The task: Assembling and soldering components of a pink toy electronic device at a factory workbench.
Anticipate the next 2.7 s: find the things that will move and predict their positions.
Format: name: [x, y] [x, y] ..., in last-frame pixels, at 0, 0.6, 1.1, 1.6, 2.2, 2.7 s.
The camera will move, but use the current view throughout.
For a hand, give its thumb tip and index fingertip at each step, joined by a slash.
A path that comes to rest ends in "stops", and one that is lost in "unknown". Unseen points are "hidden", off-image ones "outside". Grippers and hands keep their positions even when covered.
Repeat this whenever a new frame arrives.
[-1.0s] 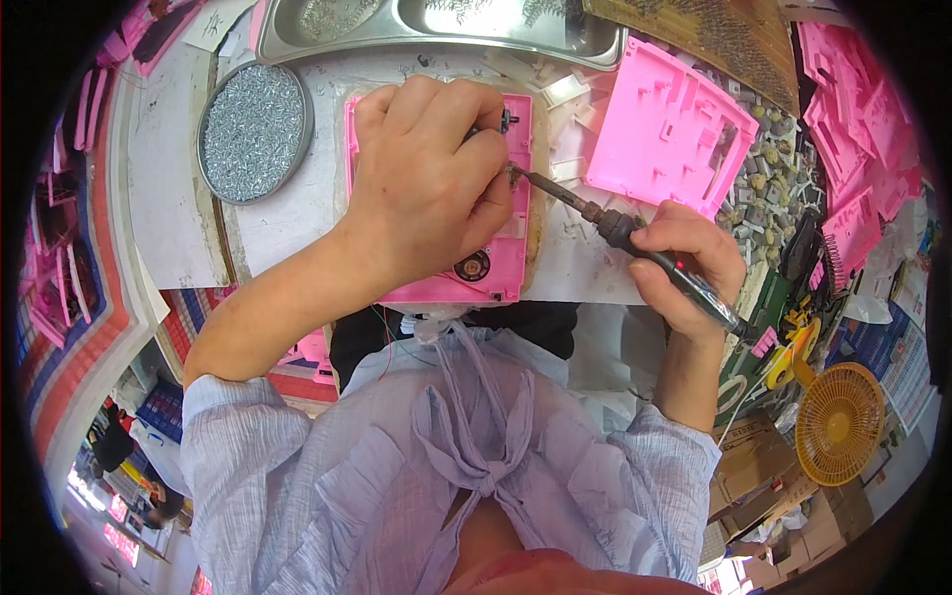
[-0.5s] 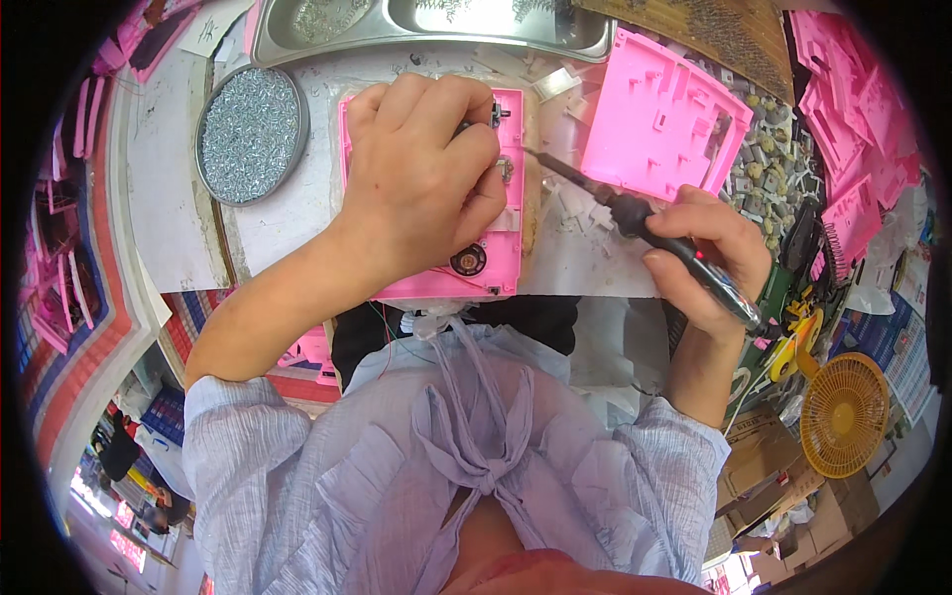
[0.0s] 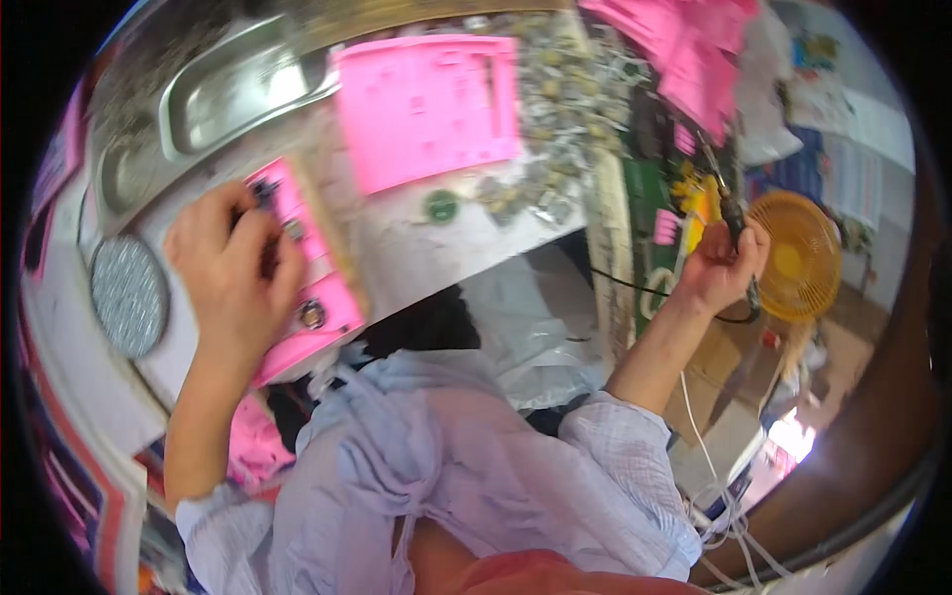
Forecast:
black soldering iron: [733, 220] [712, 167] stops
pink plastic cover panel: [428, 109] [428, 109] [428, 109] [430, 95] [503, 58] [375, 138]
left hand: [284, 240]/[269, 233] [288, 236]/[273, 232] [295, 235]/[282, 226] [274, 219]/[259, 201] [284, 302]/[291, 275] [179, 276]/[192, 201]
right hand: [745, 233]/[742, 223] [726, 184]/[714, 166] [544, 196]/[551, 171] [444, 175]/[435, 152] [531, 127]/[531, 110] [563, 129]/[541, 77]

